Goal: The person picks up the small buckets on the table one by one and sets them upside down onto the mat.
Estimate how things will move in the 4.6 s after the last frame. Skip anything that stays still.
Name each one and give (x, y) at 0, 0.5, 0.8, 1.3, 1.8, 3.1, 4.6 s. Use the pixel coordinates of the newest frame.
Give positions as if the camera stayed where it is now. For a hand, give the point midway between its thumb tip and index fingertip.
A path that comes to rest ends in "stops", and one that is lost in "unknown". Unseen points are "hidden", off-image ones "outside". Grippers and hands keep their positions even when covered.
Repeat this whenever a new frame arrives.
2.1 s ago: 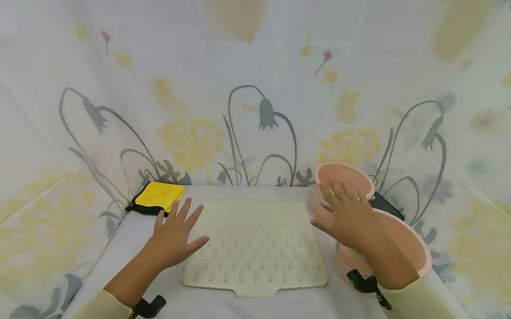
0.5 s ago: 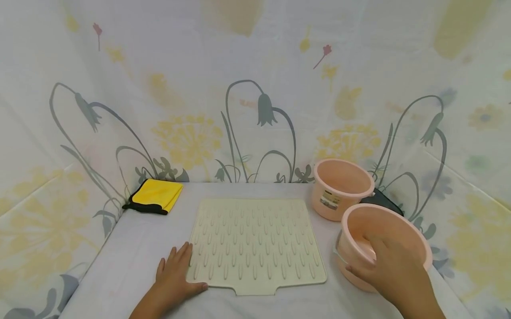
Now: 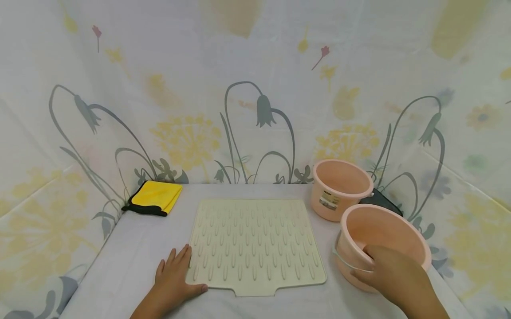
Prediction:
small pink bucket with grey handle: (382, 247) (382, 247) (380, 246) (368, 240) (345, 232) (296, 219) (279, 226)
right hand: (360, 269) (361, 270) (361, 269) (356, 264) (345, 259) (306, 239) (296, 240)

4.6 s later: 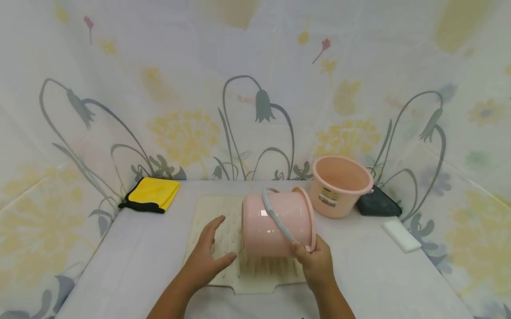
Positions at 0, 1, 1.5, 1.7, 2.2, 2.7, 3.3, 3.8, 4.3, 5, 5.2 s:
small pink bucket with grey handle: (279, 224) (278, 225) (277, 225) (276, 226) (267, 224) (256, 222) (242, 219) (224, 214) (207, 214) (185, 211) (187, 210)
left hand: (234, 230) (253, 217) (254, 218) (253, 219) (244, 217) (234, 216) (220, 212) (204, 207) (186, 207) (166, 200) (172, 197)
right hand: (295, 237) (296, 242) (295, 243) (293, 243) (304, 240) (304, 252) (312, 266) stops

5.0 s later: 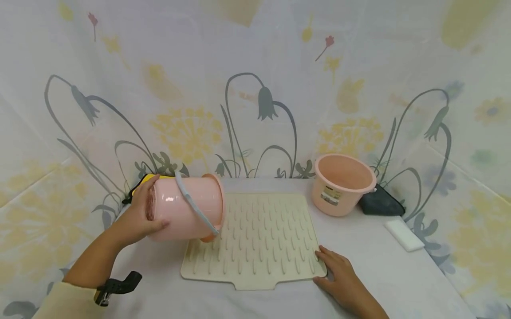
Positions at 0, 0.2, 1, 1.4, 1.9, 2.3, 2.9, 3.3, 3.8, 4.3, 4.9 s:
small pink bucket with grey handle: (187, 207) (189, 207) (211, 213) (216, 212) stops
left hand: (169, 196) (175, 193) (214, 193) (223, 192) (233, 197) (237, 198) (239, 196) (237, 197) (217, 193) (194, 208) (199, 244)

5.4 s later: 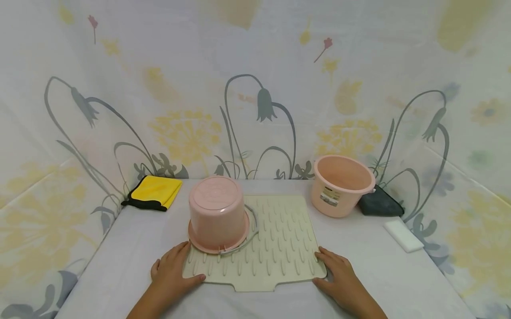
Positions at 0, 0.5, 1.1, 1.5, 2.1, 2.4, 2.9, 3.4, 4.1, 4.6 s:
right hand: (314, 265) (314, 266) (328, 241) (346, 217) (351, 195) (348, 189) (345, 188) (347, 197) stops

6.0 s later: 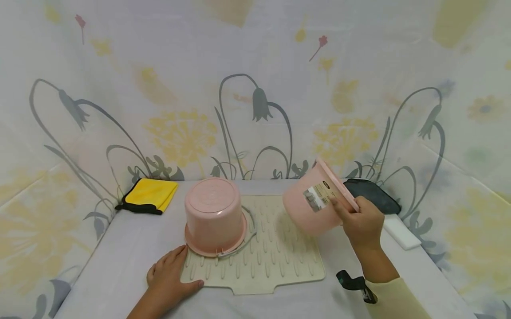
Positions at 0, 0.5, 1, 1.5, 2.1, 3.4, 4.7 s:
small pink bucket with label: (319, 198) (319, 202) (314, 211) (309, 216) (307, 216) (303, 213) (291, 192)
left hand: (201, 263) (202, 262) (236, 257) (264, 231) (281, 212) (278, 208) (270, 182)
right hand: (343, 207) (344, 213) (342, 222) (336, 226) (333, 227) (337, 229) unknown

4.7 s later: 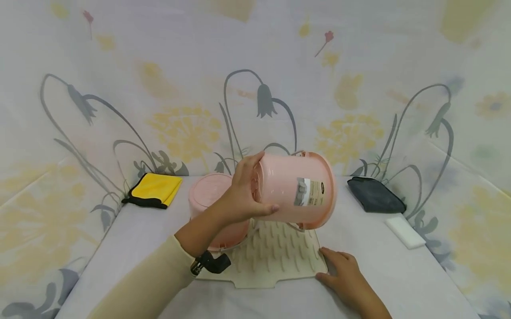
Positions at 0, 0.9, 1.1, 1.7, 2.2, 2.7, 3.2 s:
small pink bucket with label: (295, 189) (285, 193) (286, 197) (289, 200) (294, 207) (298, 209) hidden
left hand: (273, 179) (285, 178) (291, 182) (306, 186) (318, 198) (327, 206) unknown

